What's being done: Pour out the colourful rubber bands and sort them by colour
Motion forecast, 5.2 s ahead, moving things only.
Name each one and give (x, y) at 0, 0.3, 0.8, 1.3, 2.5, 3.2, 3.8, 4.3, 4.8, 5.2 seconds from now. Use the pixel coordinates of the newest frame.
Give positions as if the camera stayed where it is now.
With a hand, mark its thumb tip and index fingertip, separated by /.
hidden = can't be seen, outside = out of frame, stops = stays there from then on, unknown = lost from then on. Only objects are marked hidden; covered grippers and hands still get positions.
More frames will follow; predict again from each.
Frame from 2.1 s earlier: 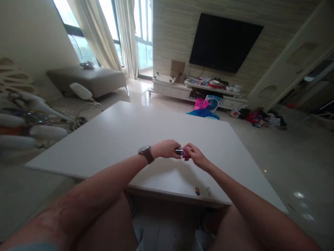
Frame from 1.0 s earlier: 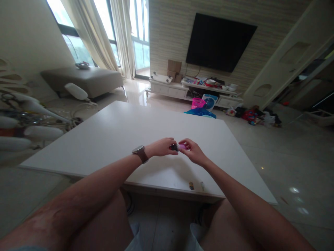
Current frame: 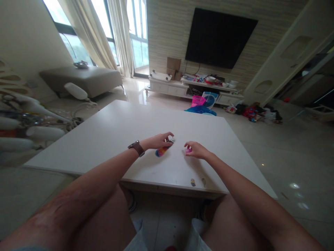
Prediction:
clear rubber band bottle with blue base: (164, 149) (171, 146) (179, 140) (176, 135) (174, 134) (173, 132) (171, 128) (174, 130) stops
left hand: (172, 145)/(174, 137) (173, 146)/(174, 139) (171, 143)/(172, 136) (177, 143)/(175, 138) (173, 140)/(171, 137) (173, 140)/(171, 136) (174, 136)/(170, 133) (177, 137)/(174, 135) (176, 138)/(172, 135) (173, 139)/(172, 134)
right hand: (187, 155)/(184, 149) (182, 158)/(182, 148) (180, 145)/(183, 137) (179, 146)/(182, 126) (184, 143)/(187, 123) (185, 142)/(187, 122) (185, 148)/(178, 132) (182, 149)/(176, 134) (177, 147)/(176, 136) (177, 148)/(176, 136)

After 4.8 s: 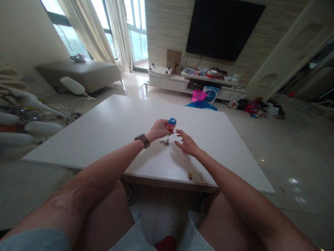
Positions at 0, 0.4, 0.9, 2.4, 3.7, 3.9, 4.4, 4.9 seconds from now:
clear rubber band bottle with blue base: (171, 125) (171, 126) (176, 131) (170, 126) (180, 130) (180, 131) (180, 134) (180, 134)
left hand: (174, 133)/(170, 130) (171, 134)/(170, 129) (171, 137)/(179, 129) (171, 132)/(172, 119) (171, 127)/(172, 130) (171, 128)/(172, 131) stops
right hand: (175, 142)/(174, 131) (175, 143)/(174, 131) (173, 137)/(177, 132) (174, 139)/(174, 130) (182, 128)/(184, 129) (181, 129)/(184, 130) (178, 132)/(184, 132) (178, 132)/(184, 133)

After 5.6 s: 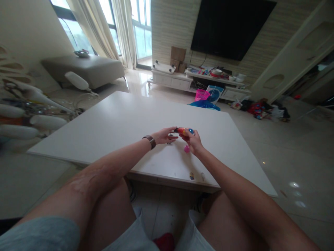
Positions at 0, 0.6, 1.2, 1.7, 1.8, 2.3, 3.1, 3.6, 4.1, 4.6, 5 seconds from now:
left hand: (178, 128)/(178, 130) (178, 128)/(176, 130) (178, 128)/(177, 130) (178, 127)/(174, 129) (178, 127)/(174, 129) (179, 127)/(175, 129) (177, 129)/(174, 131) (178, 125)/(179, 129) (174, 134)/(175, 131) (170, 135)/(174, 131) (180, 126)/(182, 126)
right hand: (185, 128)/(189, 130) (183, 129)/(189, 131) (184, 128)/(189, 131) (183, 129)/(189, 131) (183, 129)/(189, 131) (184, 129)/(189, 131) (184, 128)/(189, 129) (190, 125)/(191, 128) (185, 127)/(190, 127) (185, 127)/(189, 128) (193, 123)/(194, 126)

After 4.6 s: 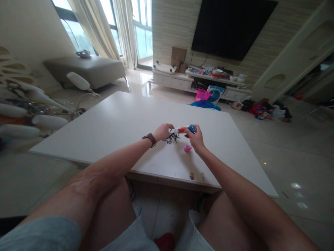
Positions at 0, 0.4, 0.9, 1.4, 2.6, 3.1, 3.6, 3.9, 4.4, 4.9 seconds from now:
clear rubber band bottle with blue base: (187, 130) (189, 127) (189, 129) (192, 126) (185, 128) (185, 129) (184, 129) (184, 127) (179, 126) (179, 124)
left hand: (170, 135)/(175, 131) (180, 126)/(183, 127) (178, 129)/(174, 129) (177, 129)/(175, 130) (173, 130)/(172, 129) (174, 130)/(173, 130) (175, 131)/(173, 131) (178, 134)/(180, 128) (181, 132)/(180, 126) (181, 131)/(180, 126)
right hand: (185, 127)/(189, 128) (193, 123)/(195, 126) (188, 126)/(192, 127) (189, 124)/(193, 124) (182, 129)/(187, 126) (182, 128)/(187, 125) (181, 129)/(186, 125) (181, 129)/(185, 124) (186, 124)/(184, 119) (186, 125)/(185, 118)

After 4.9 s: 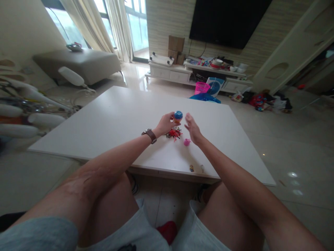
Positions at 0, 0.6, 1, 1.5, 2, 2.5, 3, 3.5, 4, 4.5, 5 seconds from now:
clear rubber band bottle with blue base: (177, 118) (178, 120) (178, 120) (178, 120) (178, 119) (178, 118) (178, 119) (174, 116) (184, 120) (184, 121) (179, 119)
right hand: (185, 118)/(184, 111) (186, 118)/(187, 109) (184, 119)/(183, 112) (184, 119)/(186, 111) (187, 117)/(182, 112) (192, 116)/(192, 108) (186, 121)/(182, 117) (188, 121)/(186, 120) (183, 121)/(187, 117) (181, 122)/(187, 118) (179, 128)/(182, 108)

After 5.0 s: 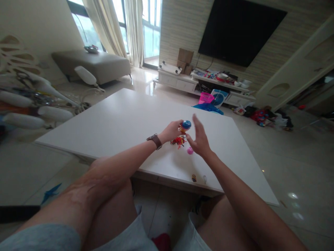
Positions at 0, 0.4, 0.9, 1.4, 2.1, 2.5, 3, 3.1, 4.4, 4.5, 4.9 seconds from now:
right hand: (186, 135)/(191, 117) (187, 137)/(187, 120) (188, 137)/(186, 120) (190, 135)/(196, 115) (191, 135)/(197, 115) (192, 135)/(197, 115) (192, 138)/(189, 118) (193, 137)/(192, 117) (193, 135)/(198, 114) (191, 138)/(190, 118) (190, 136)/(194, 116)

